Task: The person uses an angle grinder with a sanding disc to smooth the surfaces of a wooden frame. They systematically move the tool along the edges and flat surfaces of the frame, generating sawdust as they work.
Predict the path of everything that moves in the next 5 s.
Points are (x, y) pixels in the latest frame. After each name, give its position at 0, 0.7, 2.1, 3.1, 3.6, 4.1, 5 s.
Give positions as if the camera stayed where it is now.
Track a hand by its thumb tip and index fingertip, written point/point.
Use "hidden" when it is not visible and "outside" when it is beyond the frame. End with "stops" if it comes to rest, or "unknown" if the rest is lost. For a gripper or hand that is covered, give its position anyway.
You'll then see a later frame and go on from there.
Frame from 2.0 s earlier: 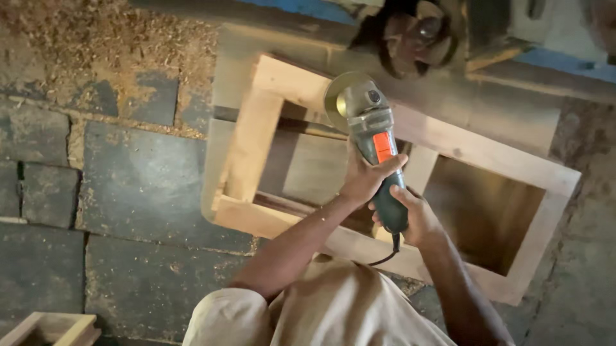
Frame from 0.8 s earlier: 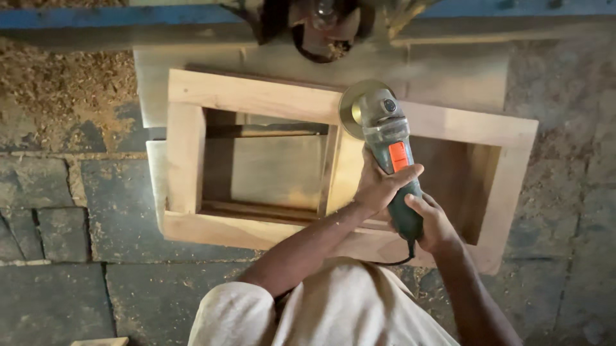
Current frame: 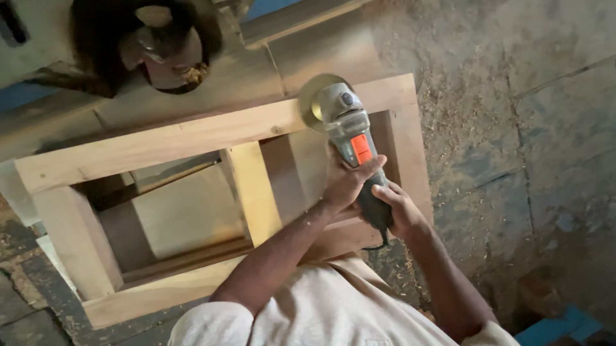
angle grinder with orange switch: (357, 149) (286, 156) (287, 157) (403, 103) (382, 95) (315, 102) (245, 124)
left hand: (377, 159)/(353, 140) (300, 163)/(277, 136) (303, 164)/(276, 140) (428, 111)/(418, 98) (407, 101)/(395, 90) (336, 106)/(320, 92) (268, 131)/(250, 116)
right hand: (377, 186)/(364, 186) (312, 188)/(300, 190) (321, 191)/(311, 190) (413, 146)/(393, 145) (389, 132)/(366, 139) (330, 141)/(318, 146) (271, 165)/(265, 171)

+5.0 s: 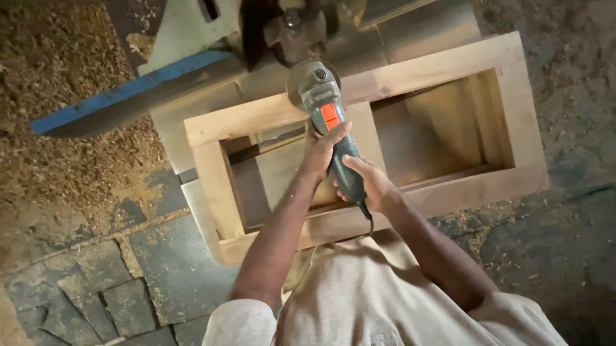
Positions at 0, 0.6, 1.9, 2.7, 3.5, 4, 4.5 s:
angle grinder with orange switch: (327, 119) (254, 142) (414, 136) (515, 109) (499, 204) (478, 282) (487, 263)
left hand: (347, 124)/(332, 112) (269, 144)/(255, 132) (438, 146)/(416, 123) (545, 118)/(528, 102) (534, 226)/(515, 219) (500, 313)/(486, 285) (513, 293)/(492, 243)
right hand: (346, 157)/(340, 163) (281, 173)/(281, 179) (429, 180)/(416, 177) (510, 151)/(483, 153) (487, 248)/(467, 239) (460, 323)/(437, 304) (462, 298)/(438, 281)

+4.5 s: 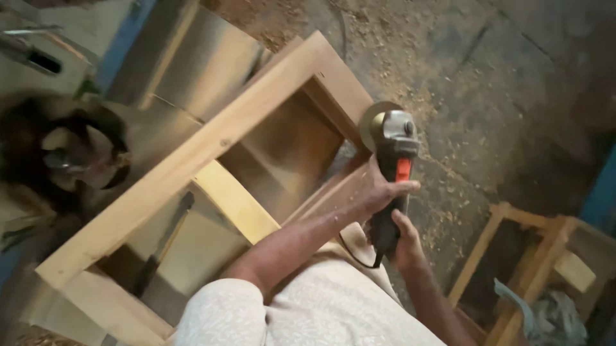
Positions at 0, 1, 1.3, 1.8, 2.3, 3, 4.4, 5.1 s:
angle grinder with orange switch: (394, 171) (315, 155) (349, 219) (360, 212) (314, 137) (222, 81) (308, 134) (353, 185)
left hand: (416, 186)/(387, 153) (343, 170)/(330, 151) (376, 241)/(365, 216) (382, 234)/(365, 195) (329, 153)/(316, 132) (232, 91)/(233, 87) (329, 148)/(321, 158) (376, 202)/(363, 167)
right hand: (398, 214)/(377, 212) (322, 206)/(312, 193) (347, 266)/(334, 250) (353, 258)/(339, 244) (305, 187)/(297, 173) (224, 136)/(226, 130) (320, 179)/(311, 173) (356, 233)/(337, 224)

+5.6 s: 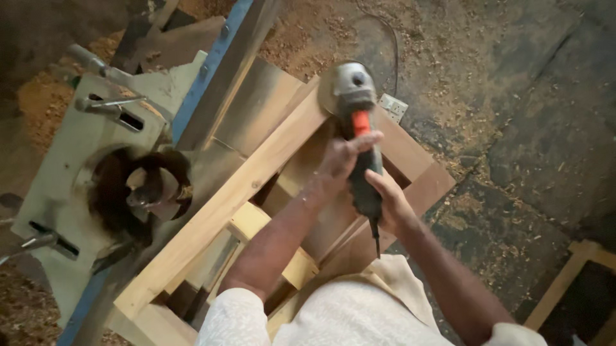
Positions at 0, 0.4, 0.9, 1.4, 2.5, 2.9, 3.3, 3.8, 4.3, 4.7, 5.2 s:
angle grinder with orange switch: (358, 129) (319, 126) (377, 113) (346, 140) (380, 102) (420, 77) (392, 115) (346, 171) (449, 72) (461, 99) (508, 146)
left hand: (376, 138)/(372, 140) (331, 131)/(330, 122) (397, 114)/(385, 105) (363, 139)/(350, 130) (404, 96)/(384, 94) (448, 68)/(429, 64) (412, 110)/(393, 105) (366, 166)/(341, 160) (478, 64)/(448, 60) (493, 94)/(451, 85) (549, 149)/(499, 126)
right hand: (370, 171)/(359, 165) (331, 169)/(329, 162) (396, 153)/(381, 153) (380, 172)/(370, 180) (420, 131)/(407, 136) (456, 110)/(435, 120) (433, 143)/(416, 155) (391, 193)/(378, 183) (488, 106)/(463, 123) (505, 133)/(477, 145) (547, 187)/(518, 191)

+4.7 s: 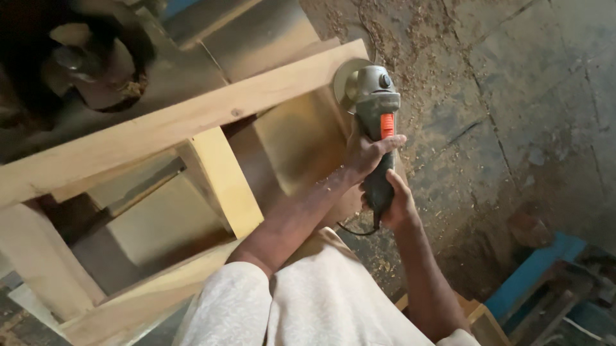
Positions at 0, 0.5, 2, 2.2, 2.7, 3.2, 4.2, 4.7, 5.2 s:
angle grinder with orange switch: (376, 129) (390, 182) (326, 92) (323, 95) (374, 143) (395, 204) (377, 156) (404, 225) (382, 216)
left hand: (402, 137)/(375, 113) (416, 196)/(392, 164) (346, 100)/(333, 86) (343, 102)/(330, 91) (398, 153)/(379, 128) (421, 222)/(406, 189) (400, 169)/(392, 161) (428, 244)/(405, 204) (406, 234)/(381, 202)
right hand: (393, 172)/(370, 173) (400, 223)/(380, 220) (334, 140)/(324, 133) (331, 142)/(320, 137) (378, 190)/(365, 181) (398, 250)/(381, 239) (380, 202)/(363, 192) (408, 269)/(388, 254) (392, 264)/(373, 252)

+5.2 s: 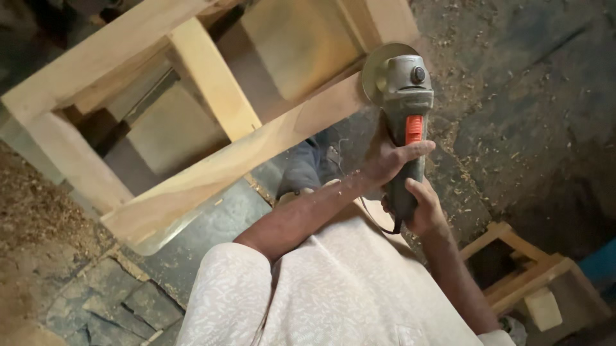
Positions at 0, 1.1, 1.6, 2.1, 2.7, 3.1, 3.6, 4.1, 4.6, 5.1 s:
angle grinder with orange switch: (405, 127) (353, 129) (442, 91) (404, 121) (438, 88) (339, 129) (218, 193) (197, 198) (204, 196) (228, 179)
left hand: (428, 145)/(406, 110) (375, 142)/(354, 120) (474, 103)/(445, 68) (432, 133)/(413, 102) (467, 97)/(436, 67) (350, 143)/(320, 108) (204, 213)/(188, 190) (171, 221)/(164, 201) (186, 211)/(173, 202) (193, 213)/(169, 198)
right hand: (411, 181)/(394, 171) (372, 181)/(361, 164) (451, 147)/(432, 140) (417, 178)/(402, 159) (454, 141)/(431, 139) (372, 169)/(355, 168) (272, 207)/(270, 201) (253, 205)/(260, 201) (252, 197)/(262, 195) (296, 172)/(302, 177)

